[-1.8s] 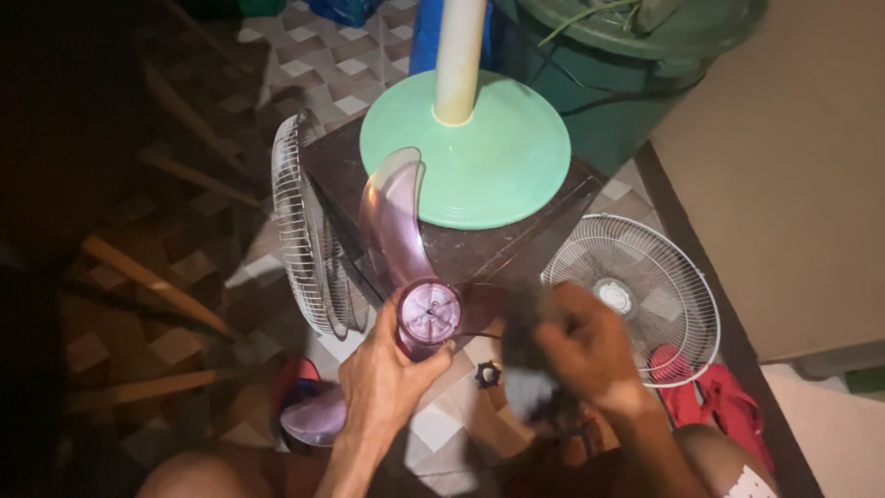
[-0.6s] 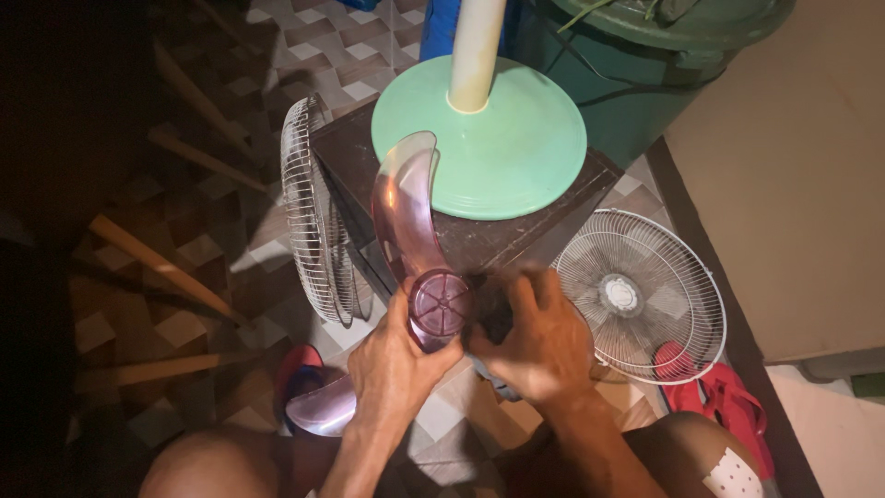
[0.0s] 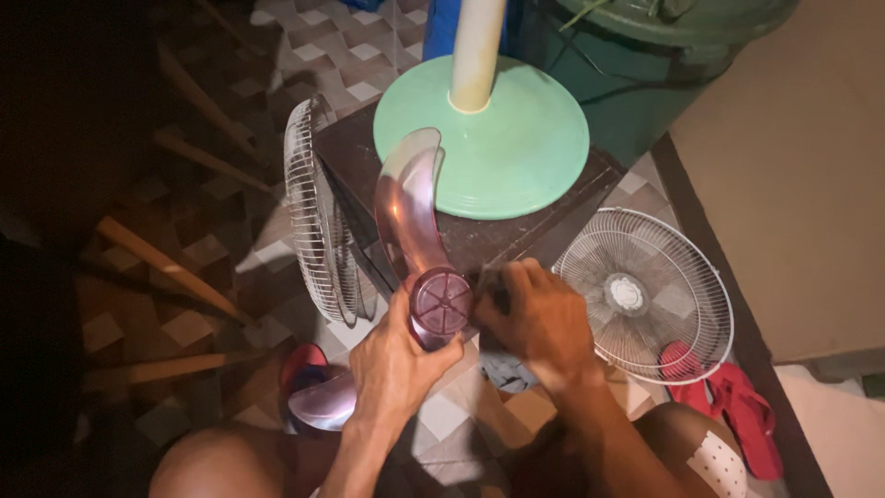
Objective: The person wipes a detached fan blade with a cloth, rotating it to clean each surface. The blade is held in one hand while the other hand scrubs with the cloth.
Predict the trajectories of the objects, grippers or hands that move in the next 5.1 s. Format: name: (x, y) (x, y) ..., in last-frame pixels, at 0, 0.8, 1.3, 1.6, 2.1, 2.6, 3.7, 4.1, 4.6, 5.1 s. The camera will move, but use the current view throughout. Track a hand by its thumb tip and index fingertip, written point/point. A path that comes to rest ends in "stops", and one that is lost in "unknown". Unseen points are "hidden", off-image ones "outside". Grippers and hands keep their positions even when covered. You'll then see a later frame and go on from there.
translucent purple fan blade: (441, 303) (445, 302) (442, 302) (445, 300) (442, 295) (453, 302) (469, 318) (478, 256) (397, 311) (406, 323)
gray cloth: (501, 339) (502, 329) (490, 329) (495, 334) (563, 329) (504, 311) (552, 376) (528, 372) (478, 415) (598, 255)
left hand: (459, 338)/(409, 275) (465, 334)/(414, 274) (463, 336)/(414, 276) (462, 337)/(414, 275) (462, 333)/(411, 276) (464, 343)/(419, 267) (459, 362)/(434, 280) (430, 345)/(386, 306) (405, 311)/(402, 300) (411, 322)/(407, 305)
right hand: (481, 299)/(503, 276) (470, 270)/(497, 272) (480, 328)/(480, 285) (474, 349)/(481, 326) (591, 296)/(593, 284) (506, 314)/(519, 263) (533, 362)/(531, 338) (516, 338)/(518, 320) (471, 387)/(464, 369) (633, 246)/(636, 234)

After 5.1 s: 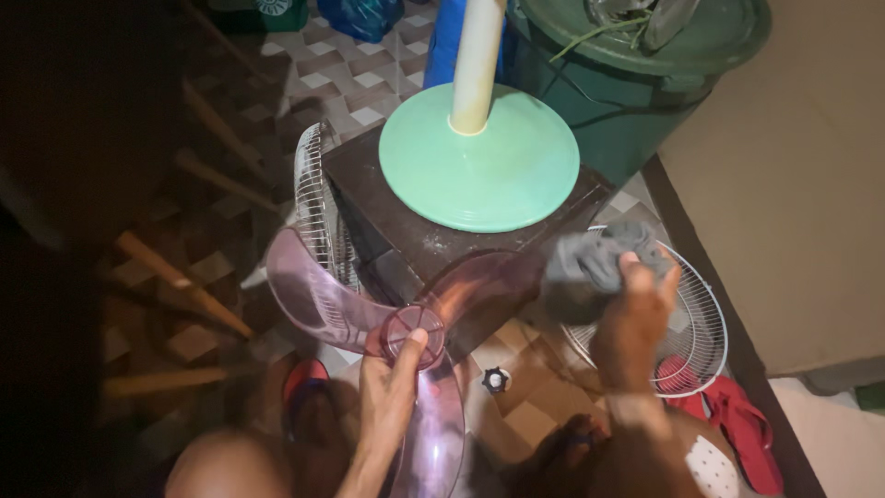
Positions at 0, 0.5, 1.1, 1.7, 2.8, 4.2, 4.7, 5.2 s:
gray cloth: (595, 270) (455, 287) (540, 262) (491, 268) (535, 258) (493, 270) (550, 269) (471, 295)
right hand: (627, 261)/(629, 249) (469, 317)/(461, 273) (535, 277)/(544, 261) (491, 281)/(496, 259) (528, 267)/(546, 255) (489, 291)/(503, 259) (540, 283)/(561, 277) (469, 324)/(481, 293)

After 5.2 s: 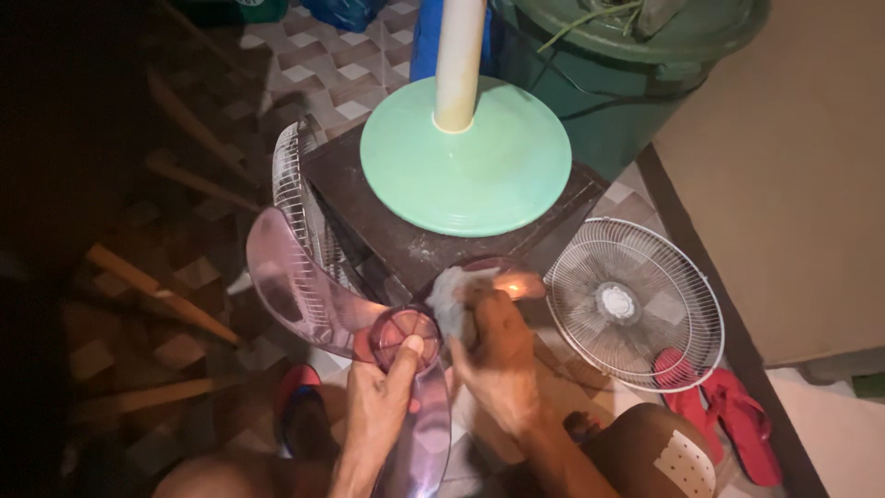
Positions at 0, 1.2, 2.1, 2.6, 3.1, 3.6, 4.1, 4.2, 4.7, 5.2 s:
translucent purple fan blade: (405, 340) (402, 342) (406, 339) (408, 336) (405, 330) (405, 333) (431, 339) (440, 347) (445, 360) (447, 363)
gray cloth: (456, 300) (549, 280) (500, 276) (550, 284) (573, 331) (565, 371) (600, 340) (597, 335) (459, 315) (459, 293)
left hand: (413, 339)/(407, 331) (412, 342)/(408, 334) (414, 341)/(404, 332) (418, 342)/(400, 322) (429, 334)/(362, 309) (445, 349)/(342, 298) (456, 368)/(387, 284) (458, 379)/(395, 284) (457, 397)/(405, 291) (465, 391)/(433, 318)
right hand: (456, 330)/(467, 297) (541, 293)/(560, 275) (501, 293)/(509, 272) (532, 300)/(542, 272) (554, 344)/(561, 319) (550, 379)/(555, 349) (587, 358)/(598, 335) (580, 351)/(592, 317) (481, 348)/(465, 297) (469, 316)/(466, 273)

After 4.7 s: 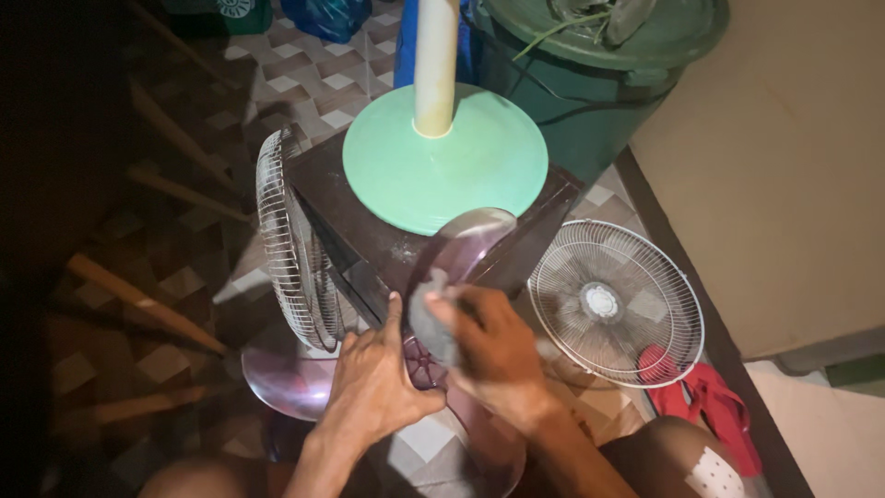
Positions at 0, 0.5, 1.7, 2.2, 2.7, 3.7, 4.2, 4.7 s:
translucent purple fan blade: (422, 360) (423, 363) (410, 348) (414, 355) (390, 362) (405, 367) (369, 356) (390, 365)
gray cloth: (434, 315) (434, 293) (443, 297) (444, 300) (415, 310) (454, 306) (516, 268) (457, 273)
left hand: (434, 397)/(383, 293) (442, 390)/(409, 319) (411, 376)/(402, 382) (419, 367)/(386, 350) (392, 355)/(387, 344) (410, 366)/(400, 352) (370, 354)/(369, 346) (390, 360)/(386, 351)
right hand: (456, 348)/(439, 297) (445, 316)/(440, 274) (442, 310)/(449, 278) (454, 319)/(451, 283) (425, 326)/(423, 287) (454, 313)/(450, 287) (511, 273)/(517, 260) (445, 273)/(447, 262)

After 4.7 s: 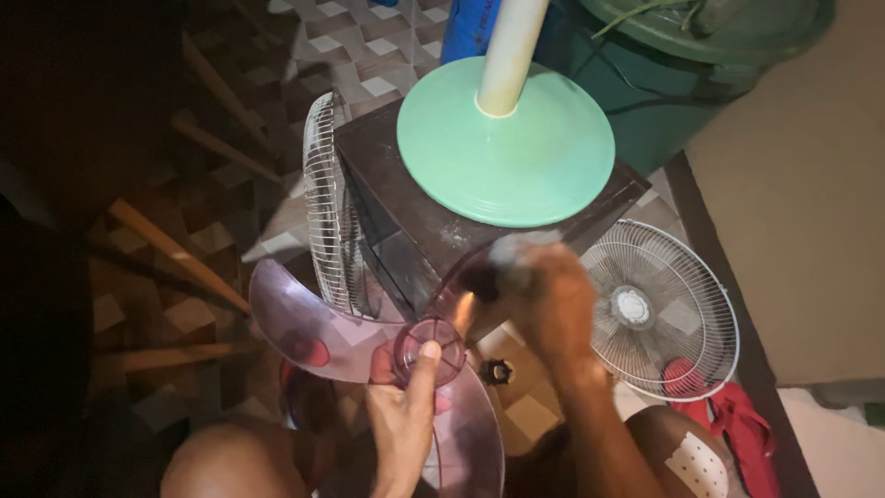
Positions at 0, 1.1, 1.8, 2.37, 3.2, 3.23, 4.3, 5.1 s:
gray cloth: (514, 266) (552, 258) (464, 302) (527, 277) (461, 314) (461, 314) (457, 292) (476, 328)
right hand: (501, 265)/(505, 253) (547, 258)/(549, 252) (469, 320)/(472, 294) (528, 288)/(521, 278) (473, 328)/(478, 316) (471, 333)/(476, 317) (476, 320)/(446, 288) (466, 360)/(467, 315)

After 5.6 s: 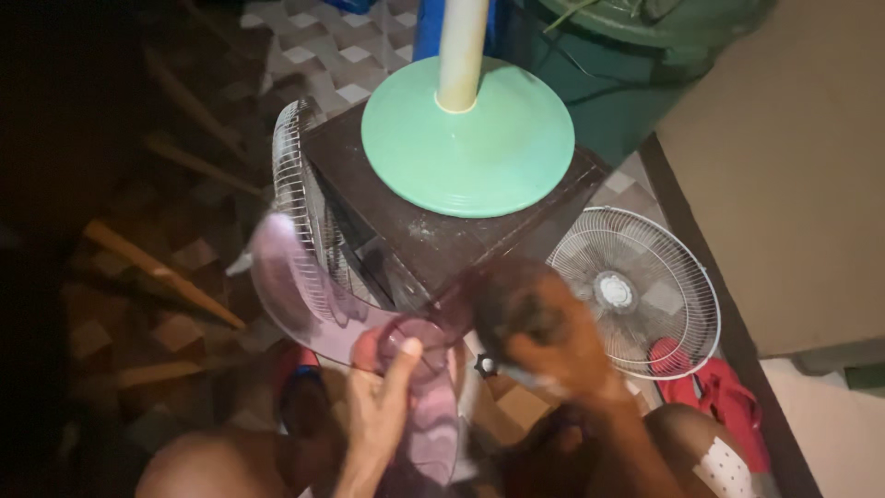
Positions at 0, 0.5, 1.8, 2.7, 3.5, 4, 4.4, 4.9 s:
translucent purple fan blade: (412, 350) (410, 302) (379, 265) (373, 278) (370, 278) (373, 277) (396, 289) (395, 289)
gray cloth: (512, 315) (478, 263) (589, 207) (477, 315) (498, 277) (508, 278) (490, 274) (449, 297)
left hand: (413, 346)/(410, 328) (406, 295)/(408, 276) (369, 258)/(380, 241) (360, 274)/(366, 249) (358, 275)/(361, 252) (362, 276)/(366, 253) (388, 286)/(386, 262) (394, 290)/(390, 263)
right hand: (516, 336)/(515, 311) (488, 304)/(485, 263) (582, 207)/(598, 177) (482, 324)/(476, 292) (522, 241)/(527, 228) (542, 236)/(517, 235) (496, 263)/(479, 229) (424, 327)/(425, 284)

